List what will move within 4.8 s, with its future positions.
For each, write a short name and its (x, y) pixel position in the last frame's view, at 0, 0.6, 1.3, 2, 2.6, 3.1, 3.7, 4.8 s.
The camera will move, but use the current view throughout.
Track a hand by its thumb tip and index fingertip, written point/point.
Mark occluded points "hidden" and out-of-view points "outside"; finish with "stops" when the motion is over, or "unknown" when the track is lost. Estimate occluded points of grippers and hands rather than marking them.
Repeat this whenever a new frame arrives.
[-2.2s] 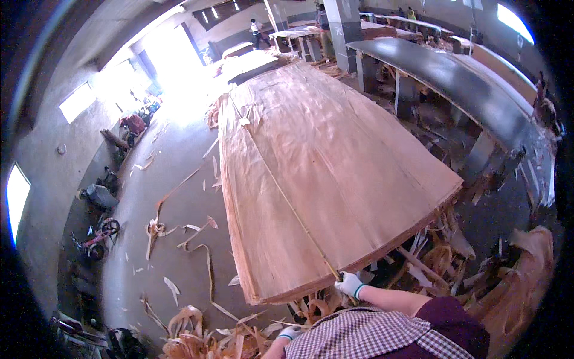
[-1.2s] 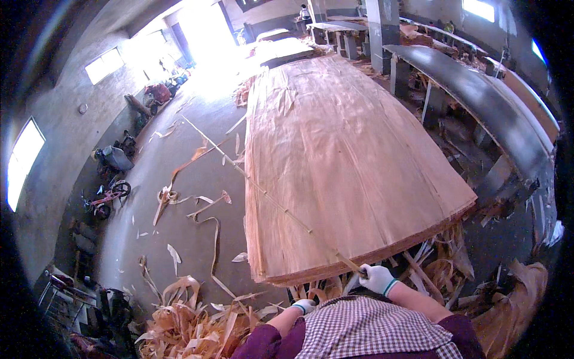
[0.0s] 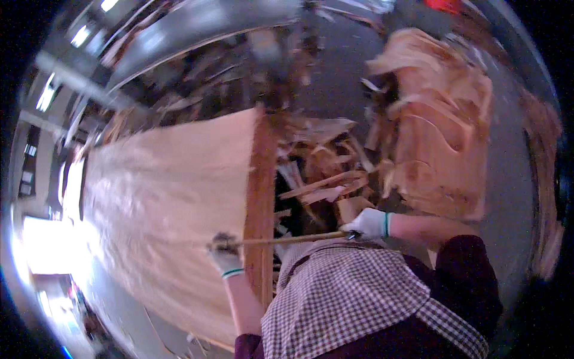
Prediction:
long bamboo stick: (224, 243) (187, 104) (273, 6) outside outside outside outside outside
small black knife: (353, 235) outside outside outside outside outside outside outside
left hand: (207, 244)/(220, 236) (192, 93)/(197, 89) outside outside outside outside outside outside
right hand: (354, 237)/(345, 231) outside outside outside outside outside outside outside

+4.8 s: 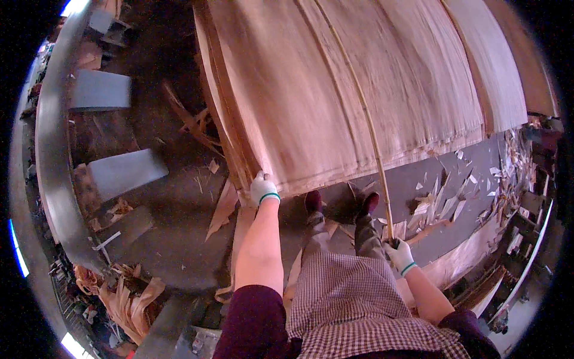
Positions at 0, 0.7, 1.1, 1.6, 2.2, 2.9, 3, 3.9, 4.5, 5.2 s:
long bamboo stick: (363, 103) (371, 96) (429, 164) (474, 146) hidden hidden hidden hidden hidden (44, 286)
small black knife: (393, 243) (413, 248) (405, 202) (408, 193) (504, 198) (458, 253) (433, 267) (217, 256) (89, 304) (78, 278)
large veneer sheet: (332, 81) (342, 74) (361, 26) (373, 26) (409, 15) (383, 52) (340, 75) (87, 159) (63, 170) (62, 160)
left hand: (266, 175)/(265, 174) (272, 168)/(267, 169) (434, 100)/(427, 79) (430, 125)/(423, 113) (463, 48)/(445, 45) (218, 305)/(208, 270) (186, 330)/(176, 308) (84, 306)/(80, 297) (70, 278)/(65, 270) (69, 251)/(66, 245)
right hand: (385, 246)/(385, 246) (405, 248)/(406, 246) (404, 205)/(406, 201) (408, 201)/(407, 194) (513, 198)/(493, 204) (488, 230)/(474, 217) (462, 246)/(449, 237) (229, 246)/(221, 256) (85, 300)/(83, 297) (75, 278)/(76, 275)

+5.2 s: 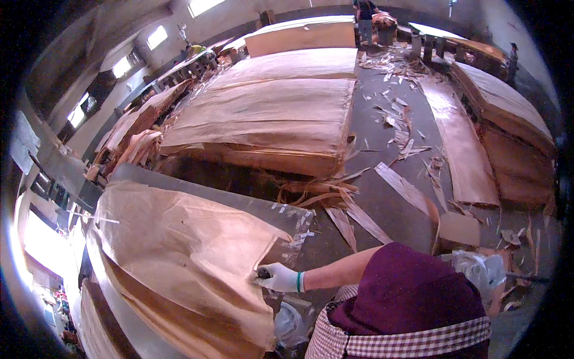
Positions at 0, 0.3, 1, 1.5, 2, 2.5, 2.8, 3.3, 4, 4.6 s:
long bamboo stick: (157, 357) outside hidden hidden hidden outside outside outside outside (148, 342)
small black knife: (262, 274) (269, 293) (327, 309) (310, 298) (295, 287) (282, 277) (269, 319) outside hidden hidden
large veneer sheet: (184, 251) (161, 322) (171, 331) (145, 333) (158, 317) (165, 324) (167, 300) outside outside outside
left hand: outside outside outside outside outside outside (225, 355)/(213, 356) outside outside outside
right hand: (255, 280)/(256, 280) (260, 297)/(260, 292) (319, 290)/(320, 288) (249, 285)/(252, 282) (265, 277)/(268, 276) (268, 262)/(271, 261) (276, 254)/(279, 255) outside outside outside/(240, 354)

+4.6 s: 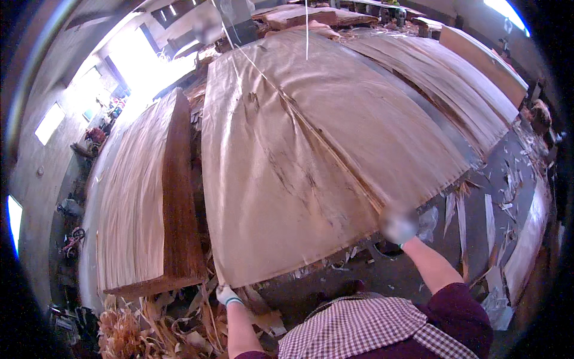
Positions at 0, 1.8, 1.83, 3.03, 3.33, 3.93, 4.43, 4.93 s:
long bamboo stick: (318, 136) hidden hidden (373, 116) stops
small black knife: hidden outside outside outside outside outside (197, 326) (243, 236)
large veneer sheet: (309, 153) (317, 129) stops
wide veneer patch piece: hidden outside outside outside outside outside (215, 307) (191, 202)
left hand: (225, 284)/(223, 286) (281, 339)/(288, 335) (282, 337)/(287, 333) (231, 309)/(236, 305) (244, 340)/(253, 336) outside (163, 265)/(169, 263) (153, 182)/(160, 177)
right hand: (385, 225)/(386, 213) outside outside outside outside outside (195, 331)/(196, 323) (233, 230)/(249, 223)

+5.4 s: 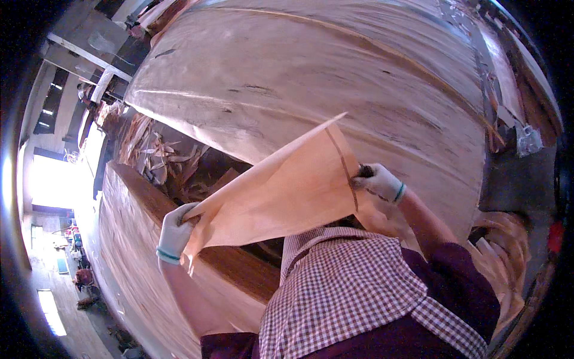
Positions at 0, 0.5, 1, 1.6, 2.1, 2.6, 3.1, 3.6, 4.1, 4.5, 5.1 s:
small black knife: (366, 172) (320, 148) (316, 140) (307, 163) (398, 138) (359, 120) (329, 109) (313, 93) (299, 60) (303, 134) (297, 118)
wide veneer patch piece: (283, 193) (258, 131) (257, 117) (260, 119) (263, 117) (268, 119) (265, 121) (262, 118) (220, 56) (259, 106) (263, 112)
narrow veneer scrap: (377, 218) (300, 180) (287, 171) (296, 182) (375, 152) stops
left hand: (192, 222)/(201, 207) (187, 83)/(191, 70) (243, 139)/(240, 123) (261, 119)/(258, 103) (262, 119)/(258, 103) (263, 120)/(259, 104) (239, 103)/(241, 87) (211, 78)/(214, 76) (163, 83)/(170, 71) (191, 129)/(198, 123) (255, 114)/(250, 99)
right hand: (353, 184)/(352, 182) (308, 139)/(310, 141) (307, 123)/(310, 131) (297, 169)/(309, 166) (388, 144)/(401, 137) (399, 168)/(402, 162) (317, 96)/(324, 99) (302, 85)/(306, 88) (296, 47)/(293, 54) (296, 119)/(296, 124) (292, 119)/(297, 117)

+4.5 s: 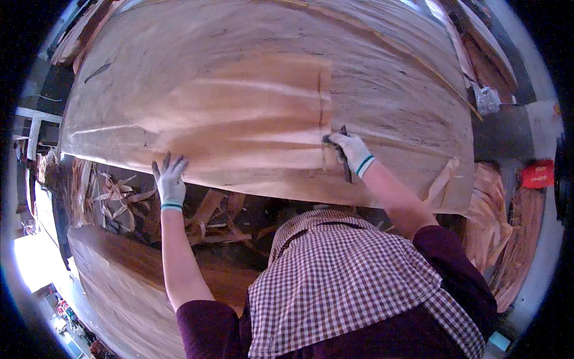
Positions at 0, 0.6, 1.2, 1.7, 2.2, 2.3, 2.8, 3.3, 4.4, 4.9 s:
small black knife: (344, 153) (333, 135) (231, 120) (188, 135) (265, 167) (272, 165) (278, 82) (199, 115) (336, 95) (307, 169)
wide veneer patch piece: (247, 117) (251, 121) (249, 131) stops
ragged veneer offcut: hidden hidden hidden hidden hidden hidden hidden hidden (314, 116) (247, 137)
left hand: (174, 173)/(183, 162) (261, 133)/(250, 114) (184, 141)/(170, 135) (192, 139)/(176, 133) (209, 127)/(194, 114) (221, 128)/(207, 115) (227, 129)/(211, 116) (230, 132)/(214, 121) unknown
right hand: (331, 135)/(330, 141) (328, 136)/(330, 132) (237, 123)/(238, 118) (199, 140)/(202, 134) (281, 172)/(282, 166) (294, 165)/(294, 160) (286, 86)/(285, 81) (207, 115)/(211, 111) (334, 103)/(339, 95) (308, 181)/(299, 166)

